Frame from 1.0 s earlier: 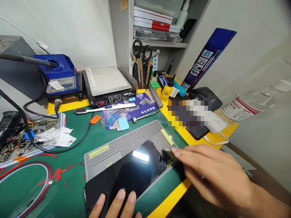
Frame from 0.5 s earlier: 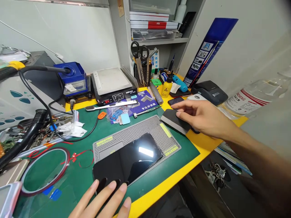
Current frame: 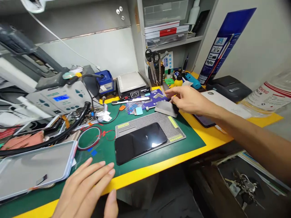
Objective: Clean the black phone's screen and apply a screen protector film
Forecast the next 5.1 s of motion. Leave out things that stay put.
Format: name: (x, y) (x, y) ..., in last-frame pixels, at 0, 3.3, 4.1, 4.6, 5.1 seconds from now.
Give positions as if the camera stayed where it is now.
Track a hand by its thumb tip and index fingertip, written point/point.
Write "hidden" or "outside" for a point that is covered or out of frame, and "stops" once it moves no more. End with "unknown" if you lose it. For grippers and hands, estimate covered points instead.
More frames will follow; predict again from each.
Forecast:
clear film with blue tabs: (90, 157) (90, 157) (90, 157) (86, 152) (69, 152)
left hand: (107, 185)/(116, 173) outside outside (67, 168)/(75, 171) (46, 177)/(57, 180)
right hand: (171, 97)/(164, 93) (181, 130)/(189, 133) outside outside outside

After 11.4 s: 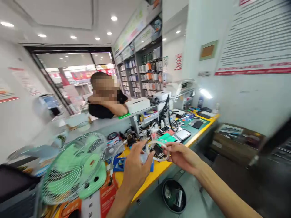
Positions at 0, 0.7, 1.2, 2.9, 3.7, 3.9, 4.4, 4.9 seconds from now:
thin white tape roll: (159, 151) (216, 137) (204, 117) hidden (200, 107) (200, 107) (202, 109) (202, 109)
left hand: (147, 155)/(145, 147) (209, 132)/(213, 129) (198, 115)/(198, 115) unknown
right hand: (164, 146)/(163, 148) (221, 135)/(213, 137) (208, 114)/(204, 116) unknown

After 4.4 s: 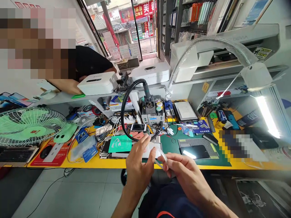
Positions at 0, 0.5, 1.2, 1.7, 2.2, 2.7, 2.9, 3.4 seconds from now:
thin white tape roll: (160, 159) (164, 158) (168, 157) (176, 161) (176, 162) (176, 161) stops
left hand: (152, 148)/(151, 138) (156, 144)/(156, 149) (161, 148)/(161, 143) (166, 148)/(166, 152) (165, 150)/(165, 154) (165, 150)/(165, 151) stops
right hand: (166, 160)/(159, 166) (172, 161)/(166, 168) (174, 162)/(168, 165) (185, 164)/(177, 164) (186, 166)/(179, 167) (188, 162)/(179, 167) (186, 170)/(180, 168) (185, 165)/(179, 164)

